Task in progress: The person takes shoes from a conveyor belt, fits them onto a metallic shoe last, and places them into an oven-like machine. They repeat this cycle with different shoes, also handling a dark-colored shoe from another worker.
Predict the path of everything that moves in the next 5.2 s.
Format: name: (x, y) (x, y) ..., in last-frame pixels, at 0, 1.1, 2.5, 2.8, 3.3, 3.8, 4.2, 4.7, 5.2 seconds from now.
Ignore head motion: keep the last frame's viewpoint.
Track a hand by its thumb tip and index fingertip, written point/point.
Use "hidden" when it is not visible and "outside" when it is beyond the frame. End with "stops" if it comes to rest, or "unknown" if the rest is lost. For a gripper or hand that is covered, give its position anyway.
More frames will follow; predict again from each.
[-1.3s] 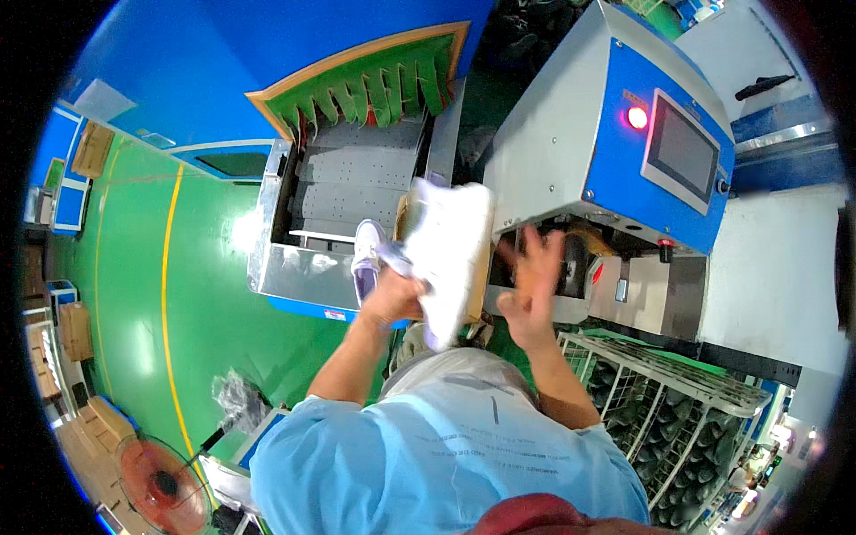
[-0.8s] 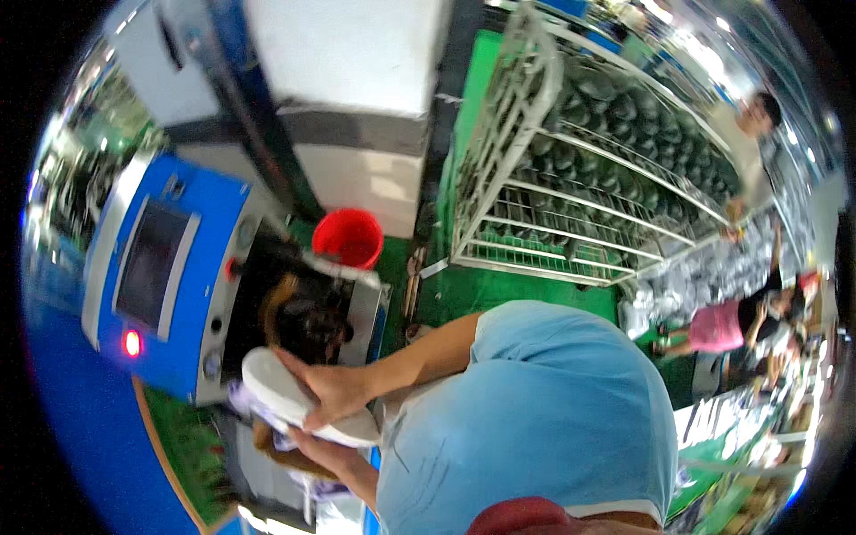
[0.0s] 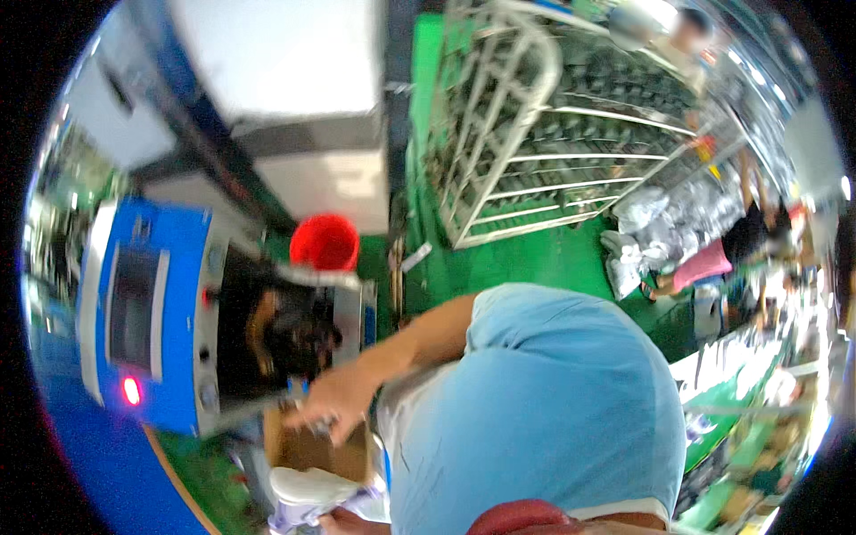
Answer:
white and lavender sneaker: (321, 496) outside outside outside outside outside outside outside (540, 507)
white and lavender sneaker: (338, 494) (338, 494) (347, 485) (341, 527) (299, 511) (307, 514) (330, 530) (351, 517) (507, 496)
left hand: (311, 480)/(297, 478) (245, 483)/(241, 477) (375, 484)/(371, 486) (368, 524)/(364, 534) (322, 513)/(323, 530) (302, 498)/(299, 510) (341, 531)/(337, 534) (371, 519)/(385, 524) (533, 483)/(535, 473)
right hand: (341, 442)/(287, 423) (195, 417)/(168, 397) (185, 414)/(167, 403) (188, 416)/(170, 403) (189, 404)/(168, 392) (193, 410)/(169, 394) (188, 411)/(167, 399) (182, 405)/(161, 387) (175, 383)/(150, 360)

